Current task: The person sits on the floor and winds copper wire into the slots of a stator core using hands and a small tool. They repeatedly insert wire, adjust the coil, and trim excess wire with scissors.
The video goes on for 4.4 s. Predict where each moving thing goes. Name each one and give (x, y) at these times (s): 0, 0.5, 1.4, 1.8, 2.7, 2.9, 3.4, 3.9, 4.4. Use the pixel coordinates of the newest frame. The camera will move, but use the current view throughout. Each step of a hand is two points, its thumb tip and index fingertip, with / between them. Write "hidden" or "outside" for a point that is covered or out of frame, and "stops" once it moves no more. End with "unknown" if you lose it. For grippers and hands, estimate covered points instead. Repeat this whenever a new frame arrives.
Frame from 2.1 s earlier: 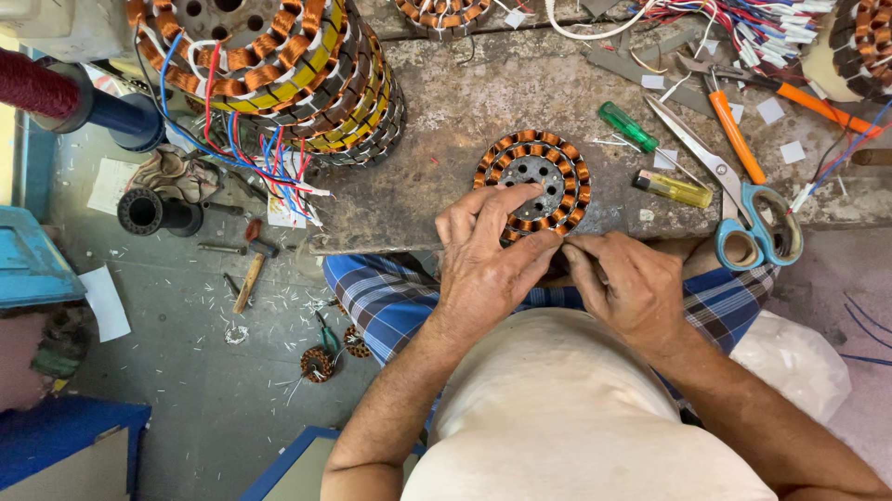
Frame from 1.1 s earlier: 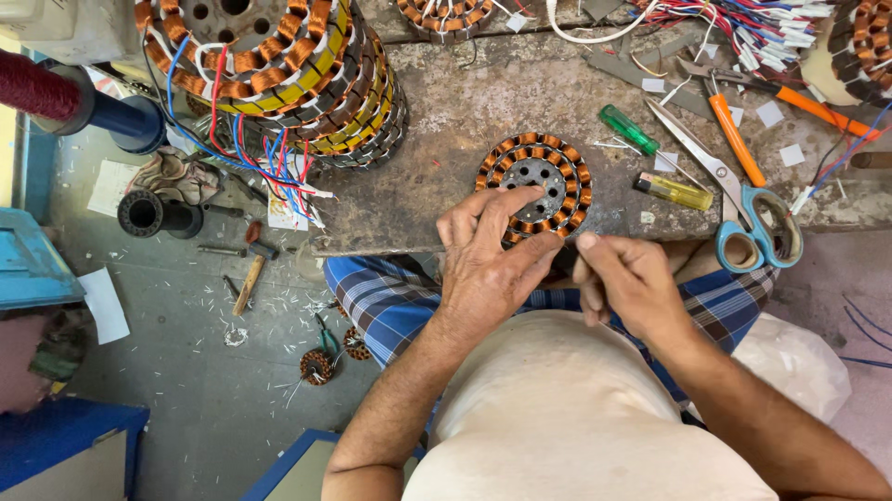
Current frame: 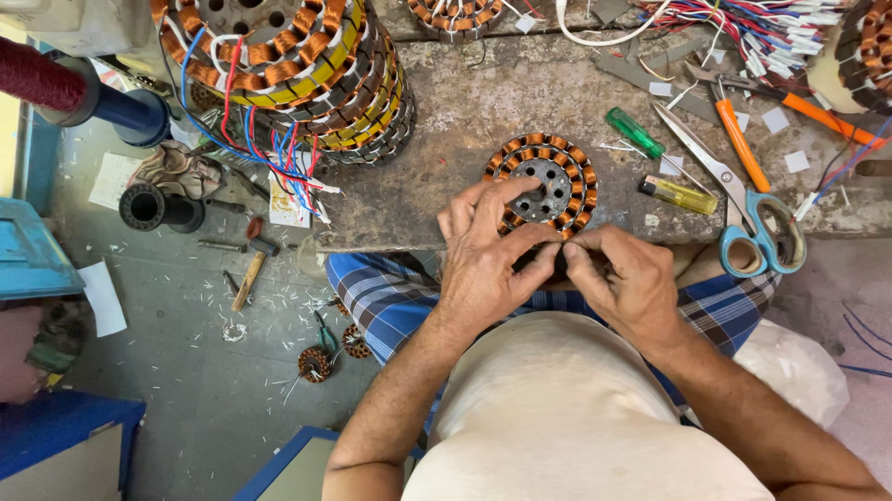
right hand: (568, 249)/(578, 245) (573, 239)/(581, 253) (570, 241)/(587, 243) (579, 236)/(595, 259) (565, 254)/(580, 242) (567, 248)/(585, 245) (599, 237)/(605, 258) (582, 245)/(594, 253) (571, 257)/(584, 244)

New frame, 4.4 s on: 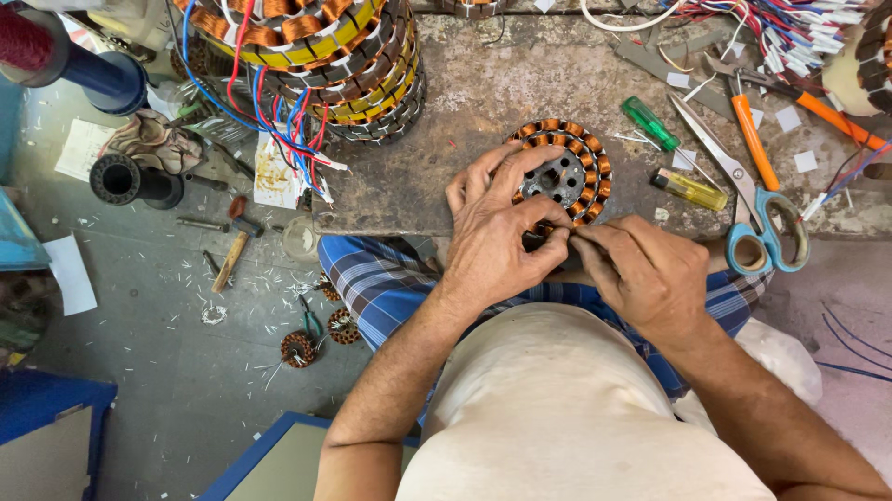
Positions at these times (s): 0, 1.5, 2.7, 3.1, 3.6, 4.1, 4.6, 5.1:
round stator core with copper coils: (555, 175) (551, 176) (550, 175) (551, 176) (552, 176) (544, 179) (533, 186) (537, 182)
blue-handled scissors: (743, 184) (745, 181) (611, 272) (683, 236) (733, 169) (735, 184) stops
left hand: (559, 243)/(559, 232) (564, 239)/(560, 230) (568, 236)/(558, 228) (567, 241)/(564, 217) (544, 256)/(516, 143) (530, 258)/(521, 114) (574, 259)/(484, 166) (548, 243)/(535, 215)
right hand: (577, 244)/(592, 231) (736, 275)/(762, 221) (600, 344)/(611, 269) (653, 313)/(686, 232) (732, 253)/(732, 172) (590, 278)/(618, 203) (610, 193)/(608, 165) (558, 213)/(568, 201)

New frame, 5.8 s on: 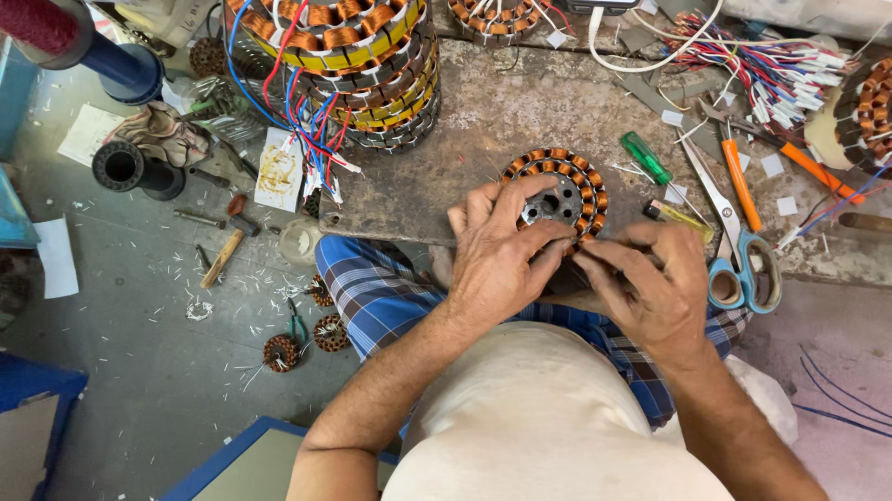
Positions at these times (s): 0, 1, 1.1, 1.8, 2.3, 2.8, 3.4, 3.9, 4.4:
right hand: (578, 260)/(593, 241) (618, 253)/(590, 260) (597, 266)/(599, 253) (577, 258)/(597, 243) (615, 243)/(583, 279) (579, 257)/(594, 238) (587, 259)/(584, 257) (593, 250)/(584, 267) (589, 255)/(600, 251)

